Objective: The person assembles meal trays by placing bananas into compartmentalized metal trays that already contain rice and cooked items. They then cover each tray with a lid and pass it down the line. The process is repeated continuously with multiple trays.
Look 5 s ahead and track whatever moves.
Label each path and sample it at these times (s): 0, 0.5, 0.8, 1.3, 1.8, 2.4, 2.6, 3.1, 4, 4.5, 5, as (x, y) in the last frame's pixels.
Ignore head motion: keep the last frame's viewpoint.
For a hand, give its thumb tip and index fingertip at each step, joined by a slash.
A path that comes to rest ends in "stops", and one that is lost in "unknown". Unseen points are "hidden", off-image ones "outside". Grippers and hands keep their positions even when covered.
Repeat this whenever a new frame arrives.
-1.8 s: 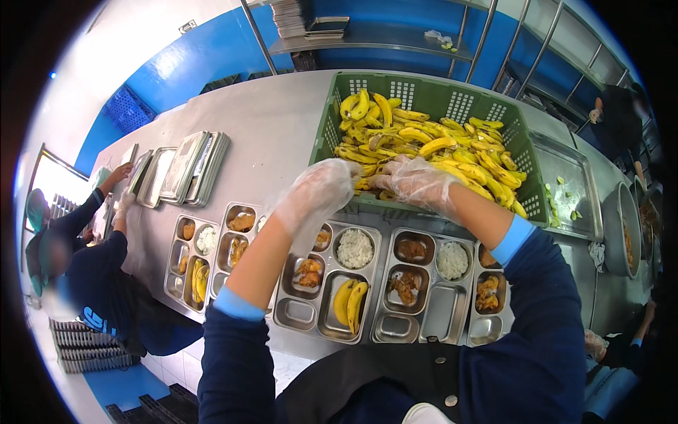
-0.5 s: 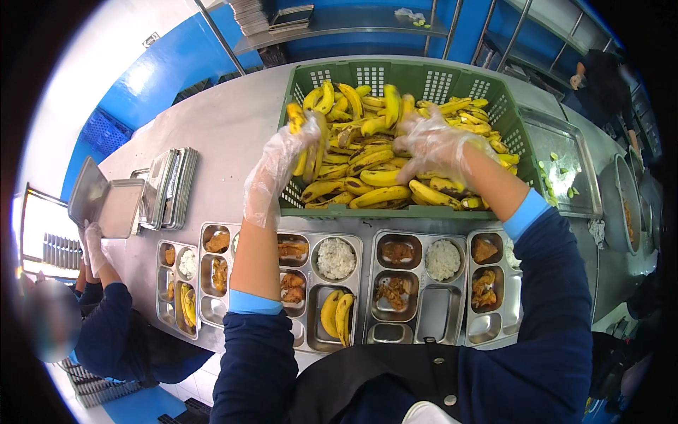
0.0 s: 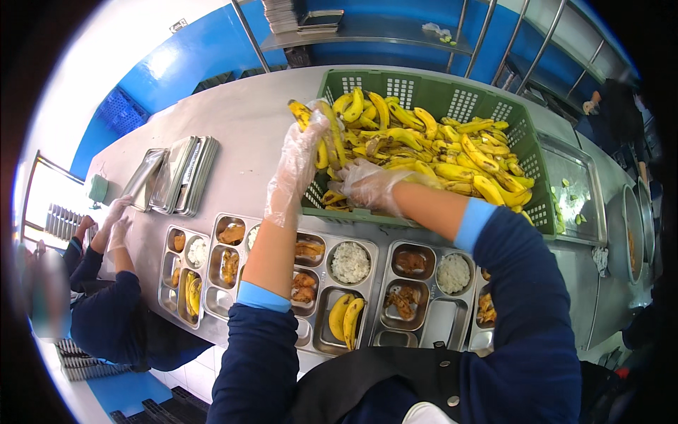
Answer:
pair of brown-spotted bananas: (321, 132) (323, 131) (347, 133) (360, 143) (355, 149) stops
yellow banana: hidden hidden (437, 122) (530, 302) (507, 320) stops
yellow banana with dark marks: hidden hidden (451, 111) (537, 302) (521, 311) (512, 312) (512, 312) (535, 181) (424, 132) hidden hidden
pair of yellow bananas: hidden hidden hidden hidden hidden hidden hidden (350, 168) (342, 286) (450, 313) (462, 348)
large yellow banana: hidden hidden hidden hidden hidden hidden hidden hidden hidden (476, 193) (490, 202)
left hand: (322, 115)/(333, 113) (331, 118)/(335, 107) (360, 137)/(350, 125) (357, 136)/(372, 116) (332, 179)/(340, 174) (347, 192)/(343, 189) (341, 199)/(333, 194) (347, 182)/(329, 166) (343, 306)/(343, 294) (442, 330)/(440, 314) (366, 320)/(355, 285)
right hand: (344, 197)/(338, 193) (369, 150)/(367, 140) (447, 98)/(452, 92) (527, 290)/(527, 273) (540, 300)/(534, 292) (513, 314)/(518, 306) (512, 312)/(516, 305) (538, 200)/(541, 177) (432, 136)/(423, 115) (487, 189)/(479, 182) (556, 268)/(545, 245)

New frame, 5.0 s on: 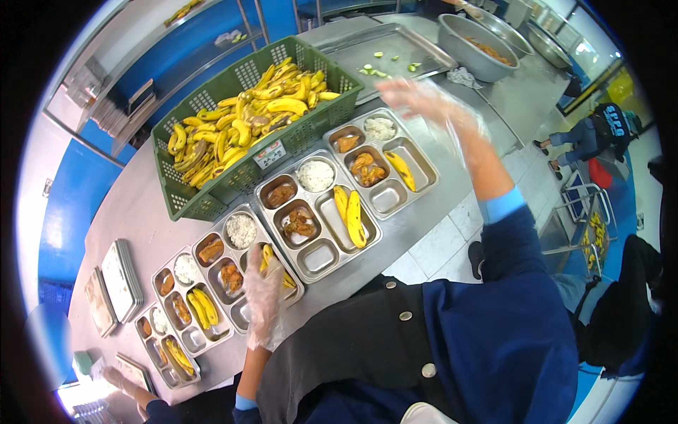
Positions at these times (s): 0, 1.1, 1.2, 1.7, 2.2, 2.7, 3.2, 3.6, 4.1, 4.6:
crumpled clear plastic gloves: hidden hidden hidden (575, 151) (592, 162) (604, 189) (614, 240) (586, 214) (562, 208) (548, 287)
left hand: (275, 262)/(253, 244) (504, 208)/(505, 177) (542, 206)/(551, 173) (570, 147)/(569, 150) (592, 171)/(592, 174) (606, 185)/(608, 187) (602, 215)/(594, 221) (585, 224)/(580, 225) (566, 208)/(560, 216) (541, 254)/(538, 256)
right hand: (392, 100)/(380, 91) (517, 174)/(511, 170) (544, 151)/(538, 153) (585, 162)/(581, 157) (596, 157)/(597, 159) (602, 195)/(598, 193) (616, 243)/(613, 244) (591, 209)/(588, 212) (565, 185)/(557, 190) (581, 217)/(575, 227)

